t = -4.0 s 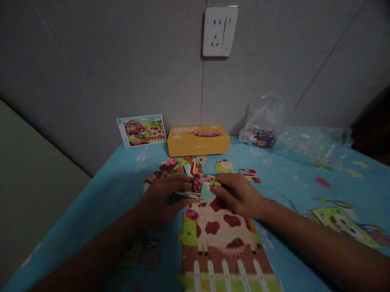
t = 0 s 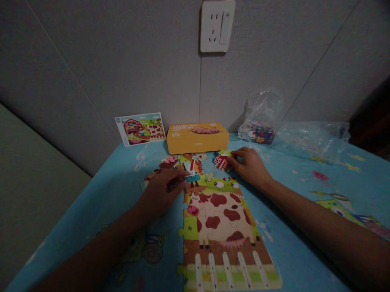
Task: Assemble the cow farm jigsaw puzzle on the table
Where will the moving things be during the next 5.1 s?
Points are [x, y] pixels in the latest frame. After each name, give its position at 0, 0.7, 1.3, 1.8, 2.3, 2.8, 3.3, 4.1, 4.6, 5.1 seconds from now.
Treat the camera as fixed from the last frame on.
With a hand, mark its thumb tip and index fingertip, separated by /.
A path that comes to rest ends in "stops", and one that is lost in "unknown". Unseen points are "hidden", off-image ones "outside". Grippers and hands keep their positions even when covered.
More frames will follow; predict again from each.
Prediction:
puzzle piece with blue figure: [193, 177] [205, 165] [219, 160] [218, 159] [222, 159] stops
green and brown puzzle piece: hidden hidden [176, 171] [173, 169] [171, 163] [163, 157] [152, 154] [152, 155] [167, 160] [193, 183]
pink pig puzzle piece: [171, 161] [171, 161] [171, 161] [171, 161] [168, 162] [166, 163] [164, 164] [170, 173] stops
left hand: [184, 182]/[188, 174] [182, 178]/[184, 168] [178, 177]/[168, 166] [172, 172]/[168, 164] [167, 166]/[165, 164] [161, 160]/[157, 163] [151, 154]/[147, 156] [151, 159]/[148, 158] [160, 156]/[160, 159] [182, 180]/[181, 179]
right hand: [228, 157]/[228, 160] [217, 171]/[209, 159] [226, 161]/[222, 158] [225, 163]/[219, 162] [225, 163]/[219, 164] [210, 197]/[204, 197] outside/[185, 265] [232, 290]/[188, 243] [207, 214]/[195, 205] [206, 209]/[196, 203]

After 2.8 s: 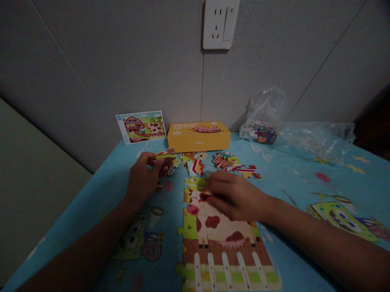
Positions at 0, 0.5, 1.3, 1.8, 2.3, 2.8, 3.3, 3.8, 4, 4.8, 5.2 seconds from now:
assembled cow puzzle section: [222, 226] [222, 223] [227, 220] [227, 223] [227, 223] [228, 222] [228, 214] stops
green and brown puzzle piece: [163, 155] [153, 152] [153, 153] [168, 159] [193, 182] [176, 210] [181, 221] [179, 243] [181, 243] [180, 250] [179, 251]
pink pig puzzle piece: [167, 162] [165, 163] [170, 172] stops
left hand: [161, 158]/[157, 161] [151, 153]/[147, 154] [152, 157]/[148, 156] [161, 154]/[161, 157] [182, 179]/[181, 177] [185, 210]/[188, 216] [185, 219]/[186, 209] [173, 250]/[179, 227] [175, 247]/[181, 225] [177, 247]/[174, 227] [176, 248]/[172, 232]
right hand: [210, 197]/[204, 197] outside/[184, 264] [231, 291]/[188, 242] [207, 213]/[195, 205] [206, 208]/[197, 202] [213, 236]/[187, 199] [222, 278]/[189, 194] [221, 270]/[186, 201] [220, 270]/[185, 204] [221, 270]/[191, 234] [221, 270]/[193, 239]

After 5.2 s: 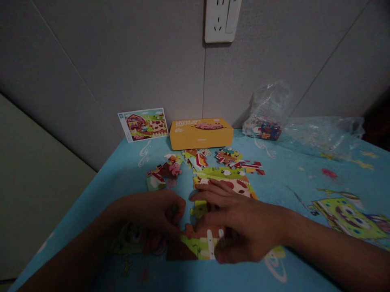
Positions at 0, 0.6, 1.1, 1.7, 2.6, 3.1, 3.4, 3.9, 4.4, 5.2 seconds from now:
assembled cow puzzle section: [232, 208] [232, 208] [232, 209] [229, 218] [226, 223] [226, 229] stops
red barn door puzzle piece: [221, 159] [221, 159] [221, 159] [221, 159] [221, 159] [221, 159] [222, 158] [213, 167] [207, 178] [203, 186]
puzzle piece with blue figure: [227, 154] [227, 154] [227, 154] [227, 154] [227, 154] [227, 154] [226, 154] [216, 161] [196, 168] [190, 177]
green and brown puzzle piece: [183, 246] [183, 246] [184, 248] [180, 262] [177, 265] [173, 262] stops
left hand: [181, 243]/[176, 228] [185, 244]/[185, 231] [181, 243]/[183, 242] [185, 251]/[179, 253] [186, 185]/[190, 182] [178, 166]/[173, 164] [179, 173]/[174, 164] [187, 171]/[184, 160] [189, 171]/[184, 167] [195, 178]/[192, 172]
right hand: [225, 264]/[197, 234] [231, 266]/[199, 241] [212, 201]/[208, 185] [215, 193]/[213, 187] [231, 175]/[220, 172] [226, 171]/[222, 168] [227, 163]/[227, 154] [220, 175]/[218, 156] [215, 188]/[211, 163] [212, 198]/[207, 167]

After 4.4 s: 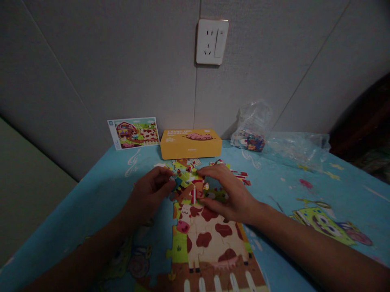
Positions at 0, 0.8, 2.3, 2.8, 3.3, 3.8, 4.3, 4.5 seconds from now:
red barn door puzzle piece: [193, 191] [189, 200] [193, 188] [188, 209] [209, 170] [213, 166] stops
puzzle piece with blue figure: [182, 182] [177, 191] [175, 206] hidden hidden hidden hidden hidden
left hand: [177, 183]/[173, 178] [183, 190]/[181, 183] [184, 186]/[178, 190] [187, 194]/[180, 184] [187, 193]/[185, 180] [185, 193]/[185, 182] stops
right hand: [203, 200]/[199, 175] [200, 210]/[195, 179] [204, 199]/[202, 173] [197, 232]/[184, 193] [212, 176]/[209, 162] [216, 175]/[216, 162] [216, 171]/[217, 163] [212, 177]/[216, 166]

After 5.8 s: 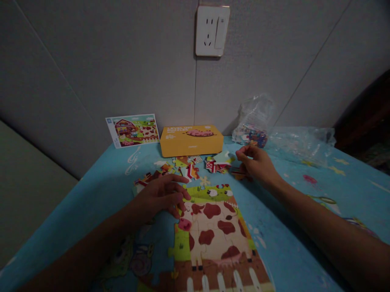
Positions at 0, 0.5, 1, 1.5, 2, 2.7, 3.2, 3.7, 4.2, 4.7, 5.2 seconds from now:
red and white striped puzzle piece: [239, 172] [240, 172] [241, 167] [226, 161] [227, 156] stops
barn roof and sky puzzle piece: [190, 171] [190, 171] [190, 171] [190, 171] [195, 174] [200, 176] hidden hidden hidden hidden hidden
left hand: [185, 196]/[188, 184] [186, 195]/[188, 186] [181, 190]/[181, 174] [180, 191]/[184, 174] [183, 198]/[190, 175] [181, 200]/[190, 177] [183, 198]/[189, 178] [182, 198]/[189, 179] [169, 180]/[177, 167] [165, 174]/[171, 159] [169, 178]/[180, 164]
right hand: [235, 152]/[238, 155] [233, 176]/[240, 171] [230, 156]/[235, 159] [226, 162]/[223, 160] [202, 191]/[196, 177] [209, 180]/[197, 176] [214, 189]/[192, 180] [207, 184]/[202, 176] [216, 183]/[198, 183] [227, 175]/[215, 175] [212, 183]/[195, 170]

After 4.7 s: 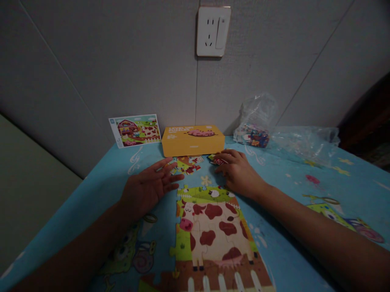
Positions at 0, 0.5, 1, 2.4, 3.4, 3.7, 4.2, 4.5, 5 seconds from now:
pink pig puzzle piece: hidden hidden hidden hidden [164, 178] [164, 176] [162, 173] [168, 175] [190, 193]
left hand: [166, 173]/[172, 159] [170, 177]/[182, 163] [170, 176]/[181, 163] [172, 181]/[188, 166] [153, 164]/[154, 151] [169, 175]/[165, 165] [169, 173]/[168, 163] [174, 168]/[168, 161] [182, 193]/[195, 174]
right hand: [228, 175]/[216, 175] [213, 182]/[196, 170] [206, 183]/[199, 179] [205, 186]/[198, 176] [207, 179]/[202, 172] [203, 188]/[195, 172] [204, 184]/[200, 173] [204, 188]/[195, 165] [202, 213]/[186, 199]

